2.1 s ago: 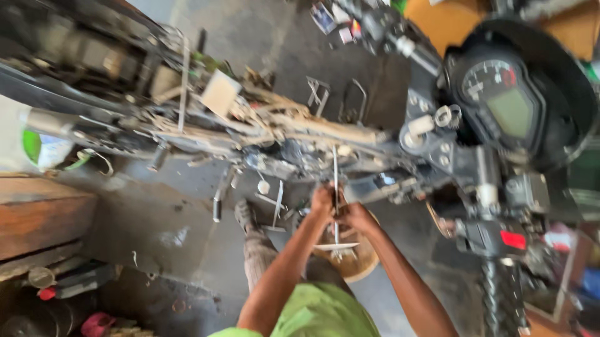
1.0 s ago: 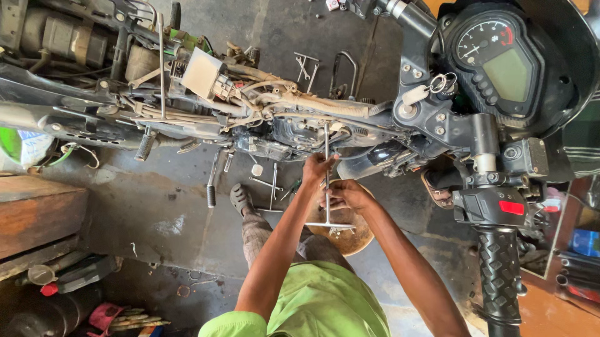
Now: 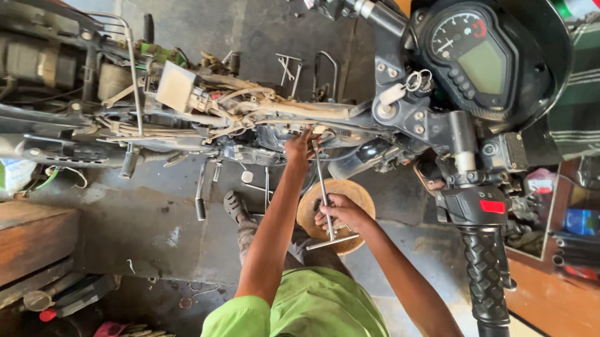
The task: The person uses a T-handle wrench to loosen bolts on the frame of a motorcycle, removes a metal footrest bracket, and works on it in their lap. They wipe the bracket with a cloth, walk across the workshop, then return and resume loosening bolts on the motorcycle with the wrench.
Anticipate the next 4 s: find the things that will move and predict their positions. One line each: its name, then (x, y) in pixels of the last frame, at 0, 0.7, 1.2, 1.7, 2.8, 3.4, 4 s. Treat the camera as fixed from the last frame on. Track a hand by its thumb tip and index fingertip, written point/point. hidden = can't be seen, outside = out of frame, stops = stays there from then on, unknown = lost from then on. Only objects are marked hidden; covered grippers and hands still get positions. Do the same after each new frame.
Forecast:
steel T-handle socket wrench: (323, 193) (331, 181) (333, 179) (331, 174) (328, 171) (328, 182) (331, 180)
left hand: (312, 113)/(317, 122) (338, 193)/(327, 199) (351, 218)/(345, 210) (345, 205)/(341, 204) (339, 161)/(335, 170) (341, 160)/(339, 162) (340, 165)/(338, 165)
right hand: (314, 205)/(314, 205) (321, 188)/(316, 186) (327, 215)/(323, 224) (328, 206)/(334, 216) (310, 195)/(314, 200) (316, 193)/(309, 198) (319, 198)/(318, 196)

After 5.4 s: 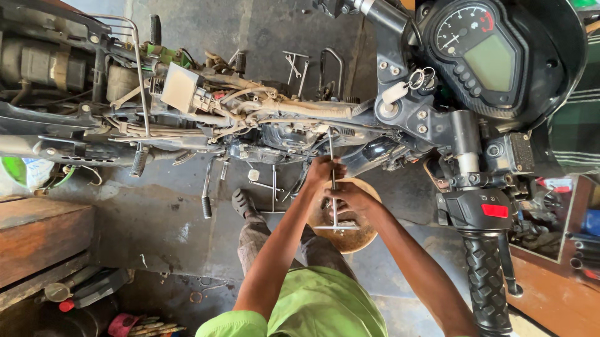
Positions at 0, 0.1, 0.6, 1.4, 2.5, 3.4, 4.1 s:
steel T-handle socket wrench: (333, 181) (331, 180) (340, 187) (347, 205) (354, 212) (277, 210) (271, 198)
left hand: (343, 150)/(347, 152) (340, 149)/(343, 146) (327, 118)/(317, 113) (316, 124)/(313, 128) (315, 131)/(315, 137) (286, 197)/(284, 210) (290, 196)/(286, 194)
right hand: (319, 187)/(320, 192) (322, 188)/(317, 192) (330, 194)/(330, 197) (342, 217)/(342, 222) (344, 224)/(343, 228) (341, 149)/(343, 138) (338, 122)/(340, 123)

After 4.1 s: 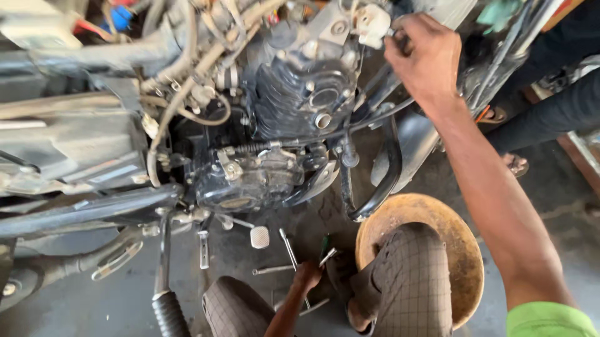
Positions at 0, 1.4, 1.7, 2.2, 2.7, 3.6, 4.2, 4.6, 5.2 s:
white ignition coil with plug cable: (373, 24) (400, 36) (396, 34) (388, 51) (391, 52) (349, 64) (324, 54) (323, 61) (261, 146)
left hand: (336, 256)/(326, 259) (377, 38)/(389, 11) unknown
right hand: (390, 41)/(398, 31) (371, 72)/(401, 25) (378, 53)/(383, 36) (370, 65)/(381, 59) (378, 71)/(403, 59) (381, 48)/(375, 39) (327, 32)/(329, 30) (339, 43)/(338, 40) (350, 46)/(349, 37)

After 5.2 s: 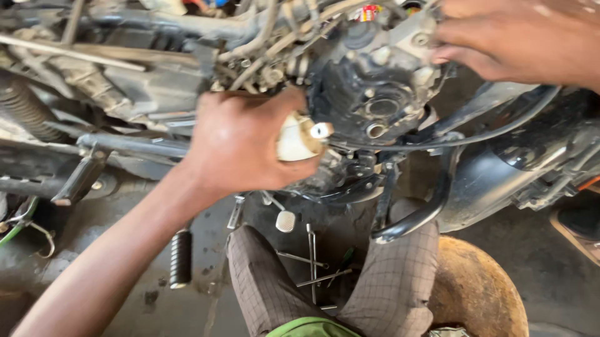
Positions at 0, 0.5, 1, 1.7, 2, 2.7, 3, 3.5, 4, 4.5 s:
white ignition coil with plug cable: (295, 139) (102, 149) outside hidden hidden outside outside hidden hidden hidden
round orange-brown parts basin: (455, 304) (455, 304) (455, 304) (455, 304) (455, 304) (455, 304) (455, 304) (455, 304) (455, 304) (450, 318)
left hand: (315, 143)/(295, 111) (158, 189)/(167, 135) outside unknown
right hand: (442, 63)/(445, 53) (488, 69)/(492, 49) (299, 285)/(294, 206) outside outside (92, 58)/(109, 51) (97, 76)/(103, 80) (378, 268)/(358, 266) outside/(440, 329) outside

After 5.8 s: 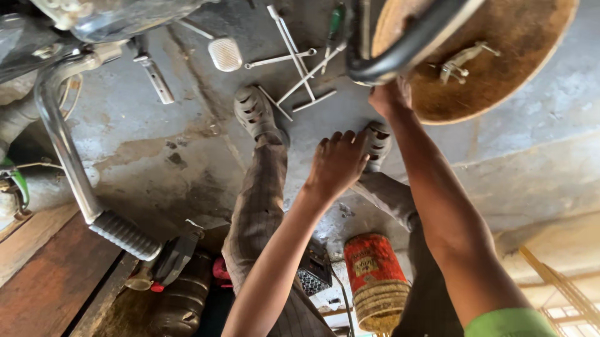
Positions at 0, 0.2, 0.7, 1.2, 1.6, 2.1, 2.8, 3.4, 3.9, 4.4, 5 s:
steel T-handle socket wrench: (310, 74) (310, 74) (312, 102) (335, 182) outside hidden hidden hidden hidden hidden hidden
round orange-brown parts basin: (473, 42) (467, 14) stops
left hand: (367, 155)/(362, 133) (351, 156)/(345, 139) (340, 137)/(332, 124) (350, 213)/(344, 186) outside unknown
right hand: (368, 82)/(366, 73) (338, 76)/(333, 67) (334, 105)/(324, 83) (360, 191)/(361, 179) outside unknown

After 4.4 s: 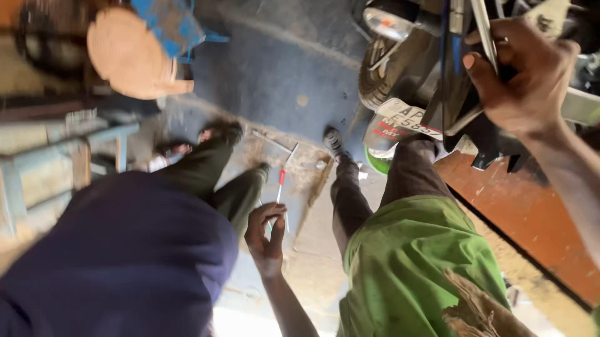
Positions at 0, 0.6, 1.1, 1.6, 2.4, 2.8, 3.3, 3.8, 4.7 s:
steel T-handle socket wrench: (486, 37) outside outside outside outside outside outside outside outside
left hand: (284, 213)/(275, 200) (263, 133)/(260, 115) outside outside outside outside outside outside outside
right hand: (477, 41)/(486, 34) (465, 42)/(465, 46) outside outside outside outside outside outside outside

